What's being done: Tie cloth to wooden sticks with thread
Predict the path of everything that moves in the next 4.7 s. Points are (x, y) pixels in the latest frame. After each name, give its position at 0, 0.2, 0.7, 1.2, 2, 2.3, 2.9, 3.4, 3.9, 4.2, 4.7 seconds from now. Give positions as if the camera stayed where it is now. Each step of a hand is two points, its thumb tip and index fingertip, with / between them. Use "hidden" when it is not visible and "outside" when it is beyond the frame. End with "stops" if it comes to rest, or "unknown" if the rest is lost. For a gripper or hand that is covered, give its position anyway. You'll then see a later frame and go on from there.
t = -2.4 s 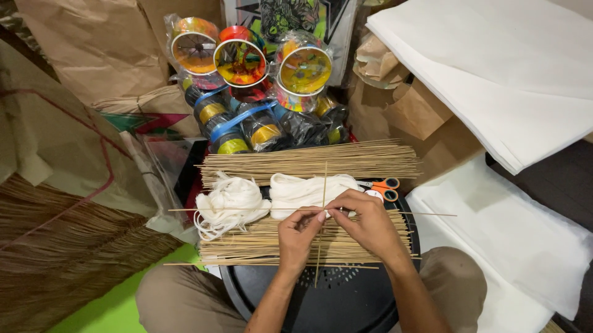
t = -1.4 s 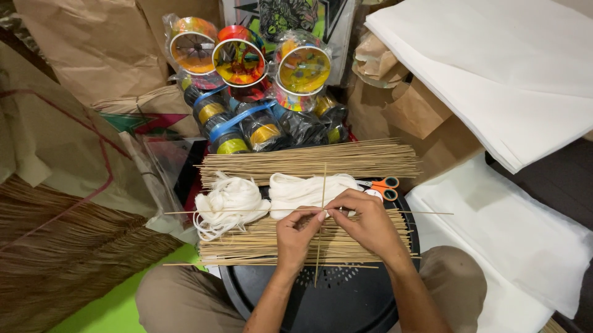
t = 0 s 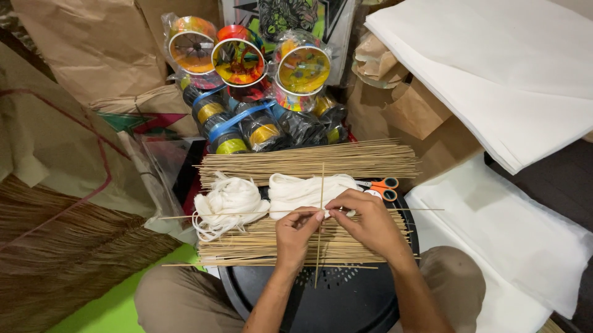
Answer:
thin white thread: hidden hidden hidden hidden hidden hidden hidden (414, 221) (421, 221) (430, 217) (415, 207)
right hand: (332, 213)/(324, 206) (334, 212)/(325, 208) (333, 212)/(325, 208) (333, 213)/(326, 206) (363, 236)/(357, 236) (362, 229)/(357, 222) (364, 222)/(363, 220) (416, 225)/(412, 217) (420, 222)/(417, 218) (431, 218)/(429, 212) (419, 213)/(416, 202)

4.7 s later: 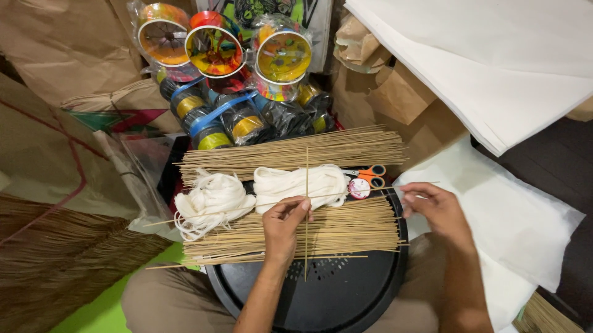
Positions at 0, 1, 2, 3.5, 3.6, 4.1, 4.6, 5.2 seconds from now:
thin white thread: (404, 192) (415, 219) (388, 249) (426, 234) (436, 225) (397, 190) (334, 198) (325, 204)
right hand: (408, 198)/(405, 187) (416, 221)/(414, 219) (389, 250)/(391, 257) (427, 241)/(430, 249) (449, 242)/(443, 243) (403, 198)/(398, 197) (338, 204)/(340, 201) (329, 215)/(334, 213)

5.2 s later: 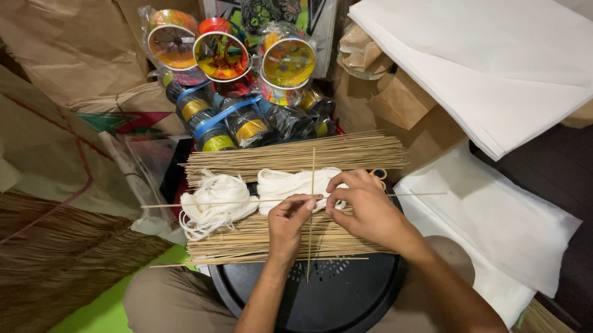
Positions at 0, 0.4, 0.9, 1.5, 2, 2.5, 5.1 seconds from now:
crossed pair of thin wooden sticks: (312, 199) (311, 198) (307, 196) (305, 196) (300, 194) (296, 194) (301, 189)
thin white thread: (326, 203) (326, 204) (352, 198) (389, 194) (479, 188) (514, 186) hidden
left hand: (316, 202)/(315, 200) (311, 203)/(310, 199) (306, 199)/(306, 197) (304, 200)/(304, 196) (300, 199)/(301, 195) (296, 198)/(296, 194) (301, 193)/(300, 189)
right hand: (330, 214)/(335, 213) (331, 213)/(334, 211) (360, 207)/(356, 203) (403, 201)/(389, 192) (542, 182)/(528, 167) (585, 157)/(582, 163) (525, 245)/(512, 237)

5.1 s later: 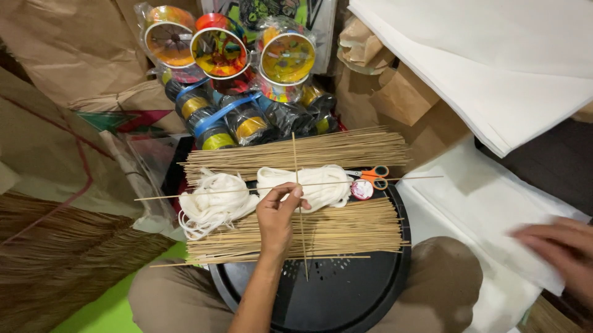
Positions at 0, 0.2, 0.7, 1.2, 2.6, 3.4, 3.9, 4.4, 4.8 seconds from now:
left hand: (298, 190)/(296, 185) (302, 191)/(300, 186) (310, 194)/(307, 190) (308, 195)/(307, 191) (302, 195)/(303, 193) stops
right hand: (525, 242)/(512, 234) (380, 220)/(370, 218) (312, 189)/(311, 187) (311, 189)/(311, 189) (311, 196)/(313, 195) (323, 195)/(322, 196) (314, 196)/(316, 195) (310, 197)/(319, 199) (308, 197)/(317, 200)

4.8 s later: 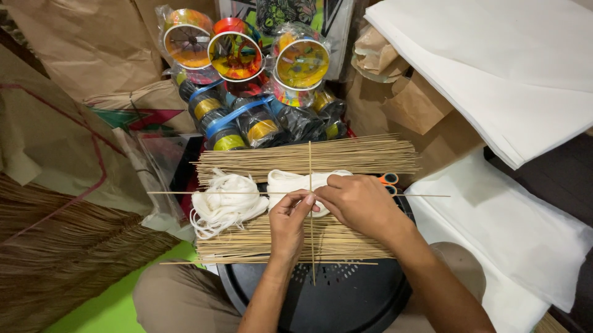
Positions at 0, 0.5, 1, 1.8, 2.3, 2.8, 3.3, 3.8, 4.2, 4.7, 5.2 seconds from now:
thin white thread: (315, 193) (322, 191) (328, 190) (321, 195) (319, 198) (326, 197) (372, 174) (382, 165) (323, 220) (333, 199) (353, 196)
left hand: (312, 197)/(311, 193) (309, 196)/(307, 190) (309, 195)/(309, 191) (313, 197)/(313, 192) (315, 199)/(312, 193) (313, 198)/(310, 192) (307, 198)/(304, 192) (306, 197)/(304, 191) (305, 197)/(303, 191) stops
right hand: (320, 198)/(329, 202) (327, 192)/(328, 192) (333, 190)/(331, 189) (326, 201)/(337, 202) (322, 204)/(334, 205) (331, 203)/(339, 203) (378, 176)/(379, 173) (386, 165)/(386, 164) (337, 219)/(326, 221) (341, 202)/(335, 197) (361, 199)/(351, 194)

